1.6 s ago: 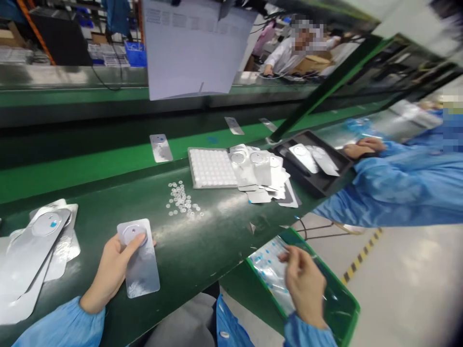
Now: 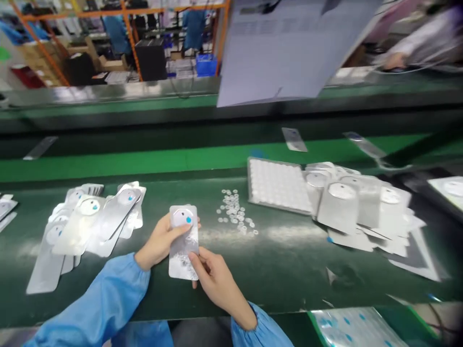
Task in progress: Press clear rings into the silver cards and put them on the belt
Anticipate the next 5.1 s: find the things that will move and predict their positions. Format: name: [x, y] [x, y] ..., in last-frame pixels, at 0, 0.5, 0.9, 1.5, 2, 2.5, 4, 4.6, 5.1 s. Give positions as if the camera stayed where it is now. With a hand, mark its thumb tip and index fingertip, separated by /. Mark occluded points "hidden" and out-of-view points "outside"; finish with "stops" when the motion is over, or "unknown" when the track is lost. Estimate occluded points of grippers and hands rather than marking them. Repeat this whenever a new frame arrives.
silver card: [184, 242] [181, 249] [183, 254] [184, 256] [183, 258] [187, 257] [188, 257] [180, 251] [182, 248]
left hand: [195, 229]/[193, 220] [189, 226]/[190, 226] [194, 232]/[193, 233] [186, 230]/[195, 237] [184, 228]/[191, 232] [189, 230]/[195, 237] [188, 227]/[197, 231] [189, 222]/[194, 223] [196, 223]/[190, 218]
right hand: [188, 253]/[191, 270] [184, 264]/[190, 281] [202, 242]/[197, 237] [195, 236]/[193, 235] [213, 239]/[209, 242] [196, 250]/[193, 240] [266, 240]/[263, 240] [351, 310]/[353, 310] [351, 309]/[353, 316]

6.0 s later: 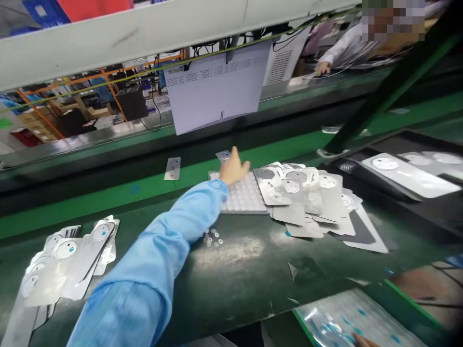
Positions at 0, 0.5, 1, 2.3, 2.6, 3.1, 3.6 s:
silver card: [172, 169] [172, 166] hidden [159, 276] [157, 274] [152, 282] [153, 284]
left hand: [245, 164]/[233, 150] [181, 163]/[174, 161] unknown

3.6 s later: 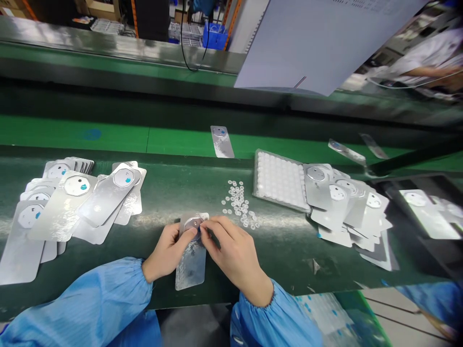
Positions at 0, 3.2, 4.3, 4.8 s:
silver card: [192, 252] [178, 242] [352, 205] [352, 205]
silver card: [222, 142] [222, 142] hidden [190, 224]
left hand: [198, 227]/[192, 243] [200, 220]/[190, 221] unknown
right hand: [204, 227]/[201, 228] [294, 256]/[281, 246] [318, 186]/[306, 184] [190, 236]/[188, 248]

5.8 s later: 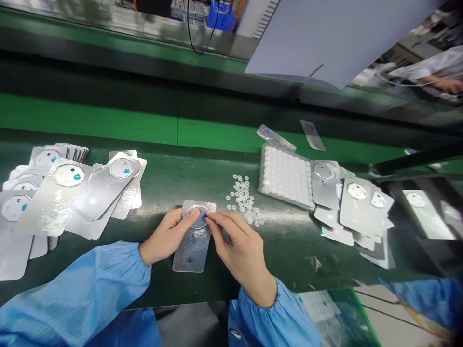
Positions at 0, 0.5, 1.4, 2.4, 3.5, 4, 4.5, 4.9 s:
silver card: [193, 237] [192, 239] [207, 239] [210, 233] [202, 247] [200, 246] [197, 248] [196, 250]
left hand: [206, 211]/[199, 229] [205, 213]/[196, 232] [206, 207]/[207, 211] [199, 216]/[192, 184] [213, 237]/[217, 229] [207, 234]/[214, 214] [212, 235]/[218, 235] [212, 237]/[215, 218]
right hand: [213, 222]/[205, 217] [209, 223]/[202, 218] [355, 300]/[341, 287] [242, 296]/[231, 293] [219, 236]/[216, 245] [210, 234]/[209, 240] [217, 232]/[214, 245] [213, 232]/[212, 239]

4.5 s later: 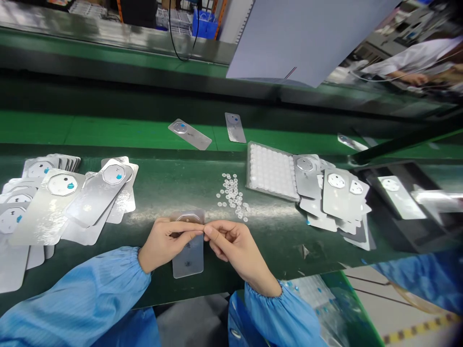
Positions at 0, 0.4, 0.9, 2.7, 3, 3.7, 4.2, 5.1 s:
silver card: [188, 244] [188, 246] [189, 246] [41, 112] [41, 112] [41, 112] [41, 112] hidden
silver card: [190, 134] [190, 134] [190, 134] hidden [163, 129] [185, 248] [179, 254] [195, 250]
left hand: [202, 232]/[208, 231] [203, 234]/[205, 216] [198, 234]/[173, 186] unknown
right hand: [205, 227]/[206, 241] [203, 228]/[203, 236] [197, 228]/[194, 233] unknown

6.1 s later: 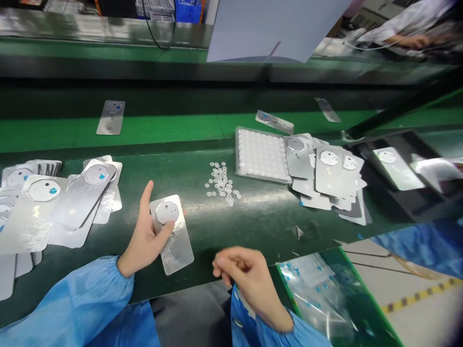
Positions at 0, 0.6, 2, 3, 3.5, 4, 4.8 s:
silver card: [172, 234] [170, 249] [166, 235] [167, 249] [167, 248] [167, 248] [166, 241]
small clear ring: hidden hidden [198, 269] [185, 230] [185, 232] [178, 228] hidden
left hand: [175, 222]/[156, 187] [186, 231]/[192, 232] [175, 217]/[174, 198] [184, 234]/[189, 227] [186, 235]/[189, 228] [184, 236]/[167, 191] [179, 208]/[178, 203]
right hand: [214, 259]/[211, 265] [183, 232]/[186, 238] [202, 267]/[196, 271] [183, 229]/[186, 240] [182, 232]/[187, 239] [180, 229]/[181, 235] [212, 215]/[198, 220]

